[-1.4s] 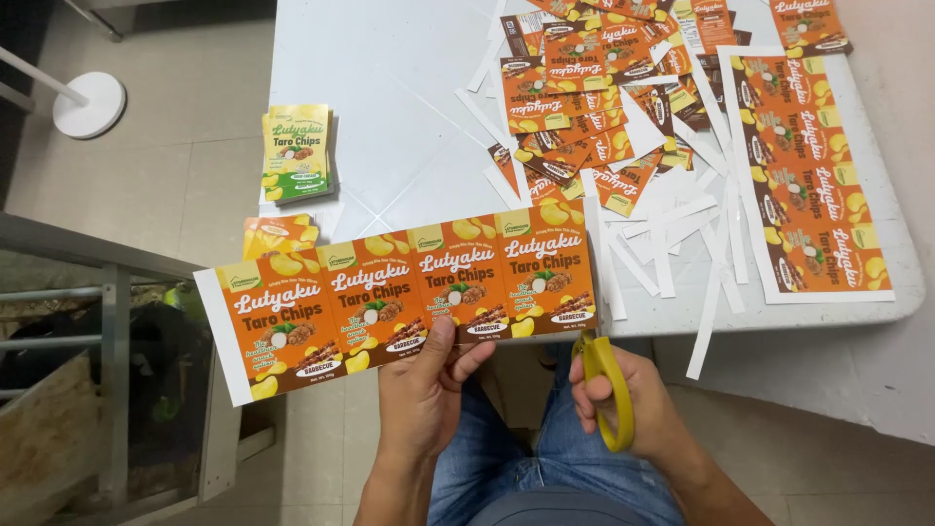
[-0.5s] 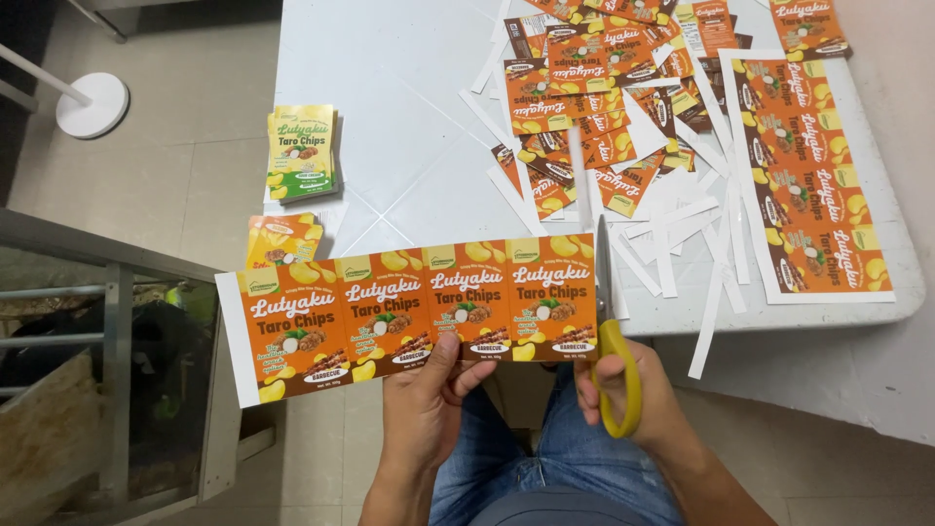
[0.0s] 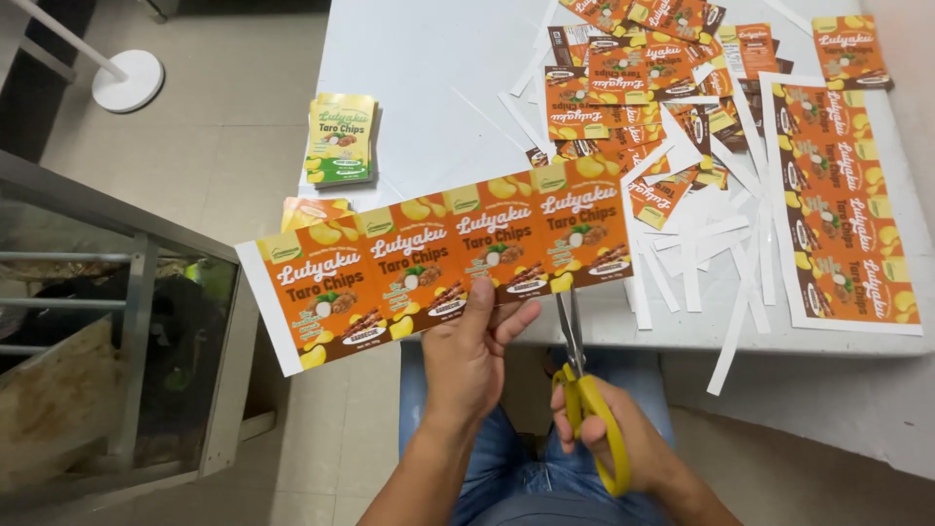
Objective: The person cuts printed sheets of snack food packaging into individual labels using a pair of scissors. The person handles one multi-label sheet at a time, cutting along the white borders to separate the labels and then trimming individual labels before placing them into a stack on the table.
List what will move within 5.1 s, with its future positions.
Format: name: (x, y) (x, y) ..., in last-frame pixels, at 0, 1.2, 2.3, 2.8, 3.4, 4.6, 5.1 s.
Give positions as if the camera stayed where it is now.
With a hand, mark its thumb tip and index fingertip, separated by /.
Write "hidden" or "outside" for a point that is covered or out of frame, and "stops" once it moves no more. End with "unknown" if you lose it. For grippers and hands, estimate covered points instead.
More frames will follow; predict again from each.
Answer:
yellow-handled scissors: (583, 389) (579, 370) (590, 367) (590, 364) (598, 359) (656, 308) (575, 375)
orange label sheet with white end margin: (446, 260) (456, 272) (478, 299) (479, 300) (443, 318) (477, 289) (495, 243)
orange taro chips label: hidden hidden hidden hidden (631, 284) (629, 134) (629, 134)
left hand: (485, 283)/(506, 305) (503, 292)/(529, 309) (518, 322)/(512, 369) (517, 323)/(534, 347) (524, 335)/(552, 351) (473, 322)/(476, 303) (497, 281)/(503, 266)
right hand: (596, 430)/(552, 409) (580, 404)/(554, 400) (592, 400)/(556, 395) (586, 404)/(561, 397) (597, 396)/(560, 390) (609, 342)/(613, 334) (590, 426)/(546, 399)

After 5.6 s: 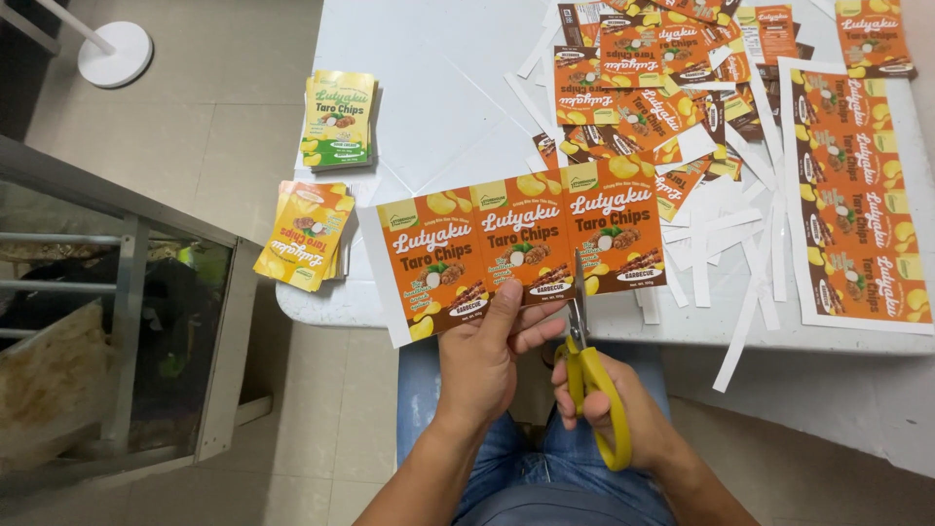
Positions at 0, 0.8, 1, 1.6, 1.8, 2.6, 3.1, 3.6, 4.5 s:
yellow-handled scissors: (586, 362) (583, 362) (583, 362) (580, 357) (586, 357) (588, 353) (599, 351) (602, 316) (587, 378)
orange label sheet with white end margin: (514, 247) (510, 248) (510, 248) (508, 247) (521, 267) (522, 280) (496, 301) (491, 290) (532, 215)
orange taro chips label: hidden hidden hidden hidden hidden hidden (633, 273) (656, 174) (660, 112)
left hand: (515, 282)/(529, 285) (510, 286)/(524, 285) (510, 285)/(519, 274) (509, 285)/(519, 271) (518, 301)/(542, 310) (523, 314)/(543, 316) (530, 329)/(549, 326) (528, 317)/(544, 313) (504, 265)/(501, 247)
right hand: (602, 406)/(554, 385) (590, 403)/(556, 389) (585, 402)/(556, 391) (576, 398)/(559, 394) (594, 396)/(554, 387) (579, 393)/(562, 387) (598, 386)/(562, 380) (592, 344)/(579, 354) (607, 430)/(553, 400)

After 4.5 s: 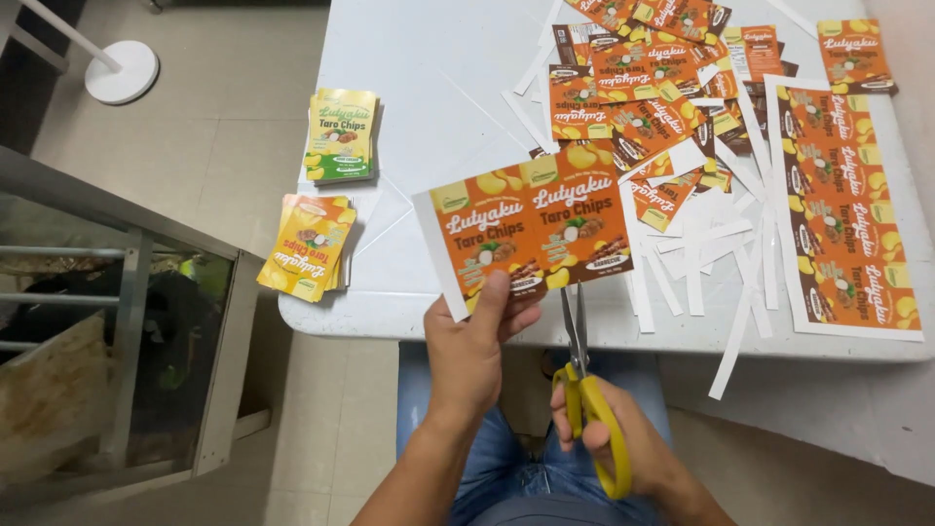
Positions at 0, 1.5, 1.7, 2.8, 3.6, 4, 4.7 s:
yellow-handled scissors: (584, 386) (579, 366) (579, 366) (590, 365) (590, 350) (627, 334) (717, 280)
orange label sheet with white end margin: (529, 226) (545, 247) (545, 247) (566, 289) (529, 302) (515, 285) (564, 333)
orange taro chips label: hidden hidden hidden hidden (618, 278) (649, 126) (649, 126)
left hand: (502, 275)/(499, 257) (522, 290)/(527, 277) (522, 292)/(527, 277) (539, 327)/(550, 338) (541, 336)/(553, 343) (529, 317)/(530, 301) (550, 360)/(555, 350)
right hand: (603, 437)/(551, 409) (574, 405)/(558, 402) (574, 405)/(559, 404) (589, 400)/(559, 398) (566, 380)/(565, 383) (580, 368)/(586, 361) (638, 320)/(658, 307)

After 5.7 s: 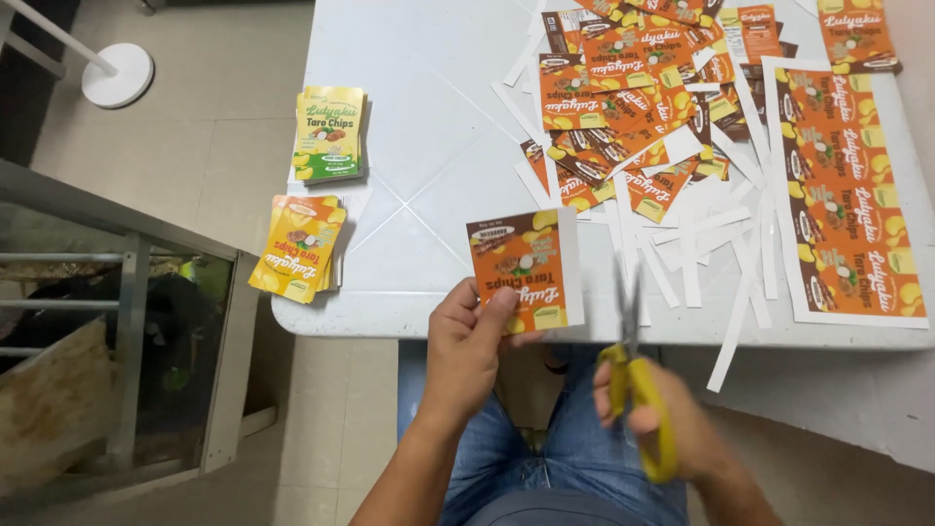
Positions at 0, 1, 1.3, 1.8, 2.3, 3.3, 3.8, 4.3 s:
yellow-handled scissors: (634, 365) (588, 381) (588, 381) (588, 380) (588, 379) (592, 379) (601, 380) (602, 377)
orange label sheet with white end margin: (526, 272) (522, 269) (524, 270) (526, 272) (527, 271) (537, 294) (549, 312) (548, 312)
short white paper strip: hidden hidden hidden hidden (573, 255) (587, 293) hidden hidden
left hand: (510, 291)/(518, 284) (512, 293)/(519, 280) (513, 293)/(520, 280) (515, 294)/(520, 283) (517, 295)/(523, 282) (529, 311)/(538, 299) (540, 328)/(547, 323) (541, 329)/(548, 322)
right hand: (647, 425)/(594, 388) (604, 430)/(559, 404) (601, 429)/(559, 405) (591, 423)/(564, 413) (586, 423)/(568, 415) (590, 418)/(567, 410) (601, 412)/(568, 403) (587, 407)/(569, 402)

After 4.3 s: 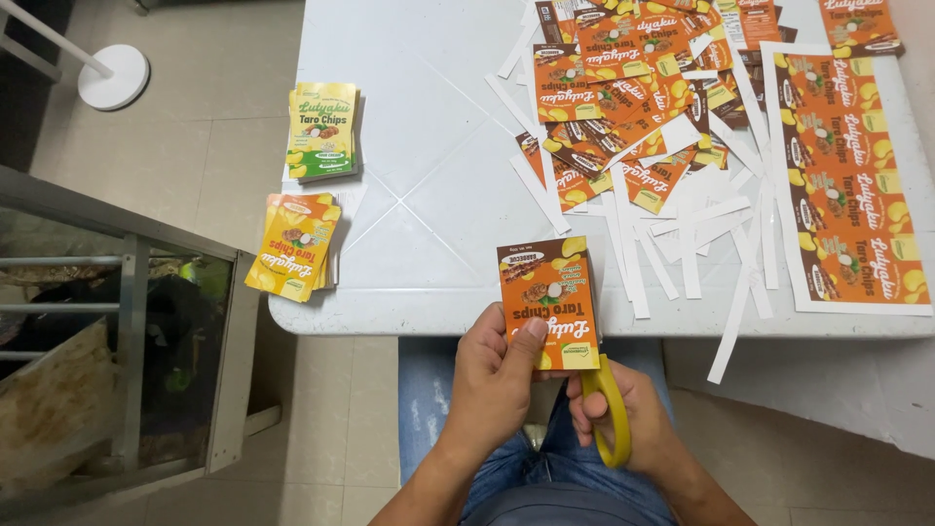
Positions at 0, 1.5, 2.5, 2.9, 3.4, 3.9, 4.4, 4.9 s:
yellow-handled scissors: (603, 368) (705, 363) outside outside outside (913, 296) (772, 304) (794, 259)
orange label sheet with white end margin: (548, 304) (568, 309) (787, 166) (710, 120) (669, 114) stops
orange label sheet with three white borders: (846, 178) (846, 178) (846, 178) (854, 223) (852, 320) (633, 351) (555, 372) (555, 319)
left hand: (540, 321)/(548, 314) (545, 307)/(553, 272) (893, 328)/(884, 261) (718, 191)/(710, 148) (867, 291)/(839, 273) (553, 317)/(589, 290) (471, 344)/(518, 319) (557, 423)/(550, 329)
right hand: (588, 399)/(571, 395) (722, 404)/(660, 390) (868, 402)/(882, 401) (917, 317)/outside (888, 431)/outside (899, 324)/(871, 272) (705, 369)/(717, 317) (706, 311)/(745, 299)

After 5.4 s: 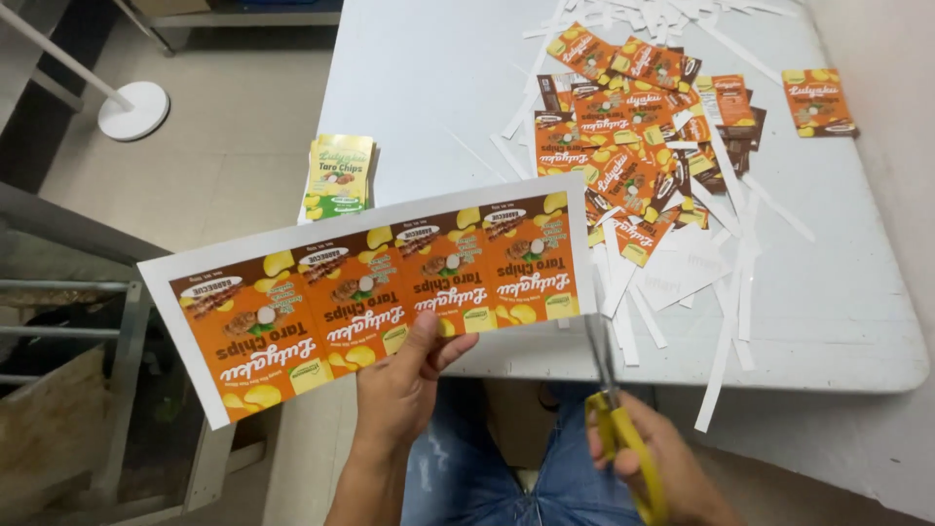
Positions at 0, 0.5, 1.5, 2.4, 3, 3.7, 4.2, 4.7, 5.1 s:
yellow-handled scissors: (614, 409) (605, 392) (603, 397) (603, 398) (600, 395) (603, 396) (610, 393) (624, 389) (621, 384)
orange label sheet with three white borders: (380, 297) (388, 310) (389, 318) (390, 321) (392, 322) (403, 327) (412, 338) (426, 353) (424, 354)
left hand: (429, 320)/(434, 339) (442, 340)/(446, 366) (446, 346)/(443, 350) (445, 349)/(439, 336) (445, 348)/(434, 324) (449, 356)/(447, 380) (459, 366)/(449, 336) (467, 379)/(459, 350) (465, 380)/(452, 348)
right hand: (631, 457)/(581, 426) (622, 436)/(574, 404) (617, 442)/(568, 410) (616, 442)/(570, 413) (583, 436)/(576, 422) (609, 442)/(576, 422) (597, 423)/(583, 412) (623, 418)/(581, 404) (616, 411)/(582, 401)

